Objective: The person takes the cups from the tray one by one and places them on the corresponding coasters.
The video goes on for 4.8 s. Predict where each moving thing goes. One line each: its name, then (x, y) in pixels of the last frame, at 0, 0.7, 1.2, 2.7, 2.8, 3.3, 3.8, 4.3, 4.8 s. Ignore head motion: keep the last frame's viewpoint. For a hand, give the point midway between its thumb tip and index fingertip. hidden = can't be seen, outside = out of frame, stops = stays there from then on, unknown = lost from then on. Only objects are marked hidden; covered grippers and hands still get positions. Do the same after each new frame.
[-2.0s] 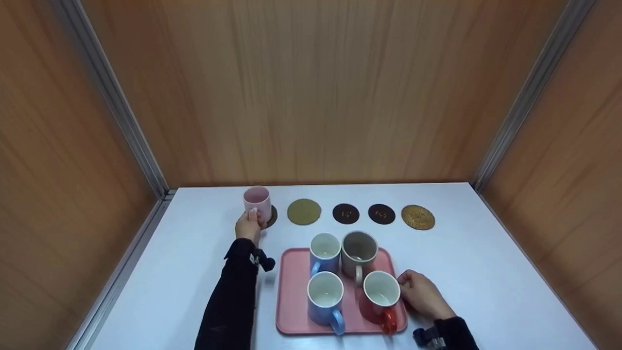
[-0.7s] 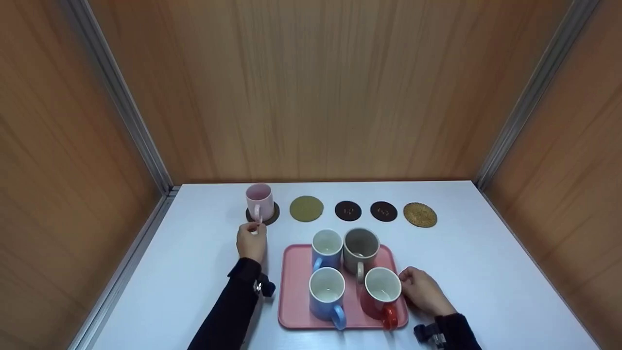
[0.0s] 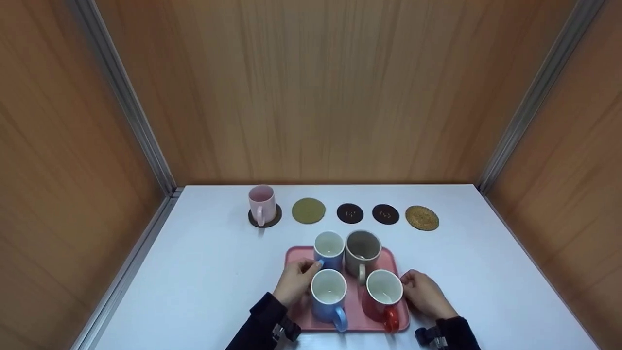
small light blue mug: (328, 251) (329, 251) (329, 251) (315, 225) (309, 216) (304, 200) (307, 193) (309, 197) (310, 198)
left hand: (317, 265) (317, 269) (318, 268) (305, 238) (302, 231) (300, 212) (303, 205) (306, 209) (303, 212)

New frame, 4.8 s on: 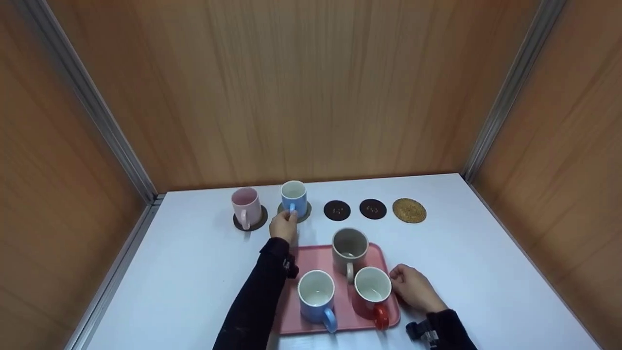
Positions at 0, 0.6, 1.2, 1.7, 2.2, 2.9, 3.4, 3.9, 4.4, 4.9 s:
gray-beige mug: (350, 251) (350, 251) (350, 251) (350, 251) (350, 251) (349, 250) (350, 250) (350, 244) (359, 244) (362, 244)
left hand: (289, 213) (274, 259) (271, 279) stops
right hand: (384, 280) (385, 281) (385, 277) (369, 264) (356, 264) (355, 262) (352, 259) (355, 256) (370, 256) (374, 258)

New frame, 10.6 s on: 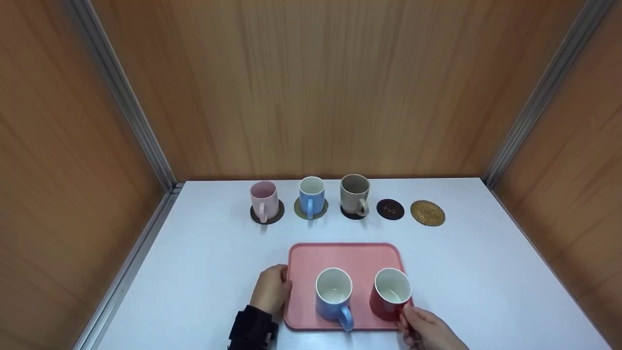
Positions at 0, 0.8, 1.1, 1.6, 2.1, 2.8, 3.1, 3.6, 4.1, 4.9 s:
red mug: (391, 294) (414, 217) (418, 195) (394, 195) stops
right hand: (396, 316) (424, 236) (420, 208) (399, 204) (395, 206) (384, 247) (357, 293) (341, 318) (336, 323) (355, 305)

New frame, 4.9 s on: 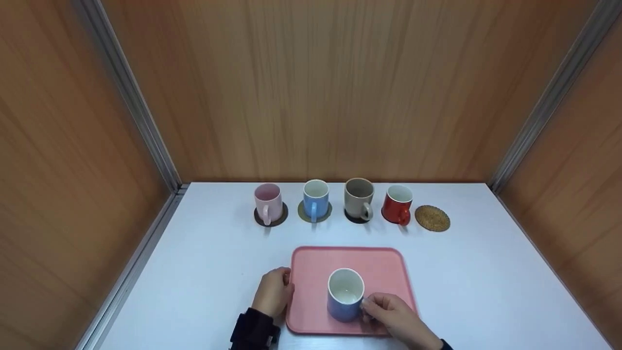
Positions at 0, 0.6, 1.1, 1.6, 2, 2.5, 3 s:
large light blue mug: (345, 295) (354, 294) (354, 293) (354, 293) (358, 287) (396, 234) (425, 205)
right hand: (359, 310) (368, 302) (372, 306) (373, 307) (378, 303) (407, 254) (429, 223)

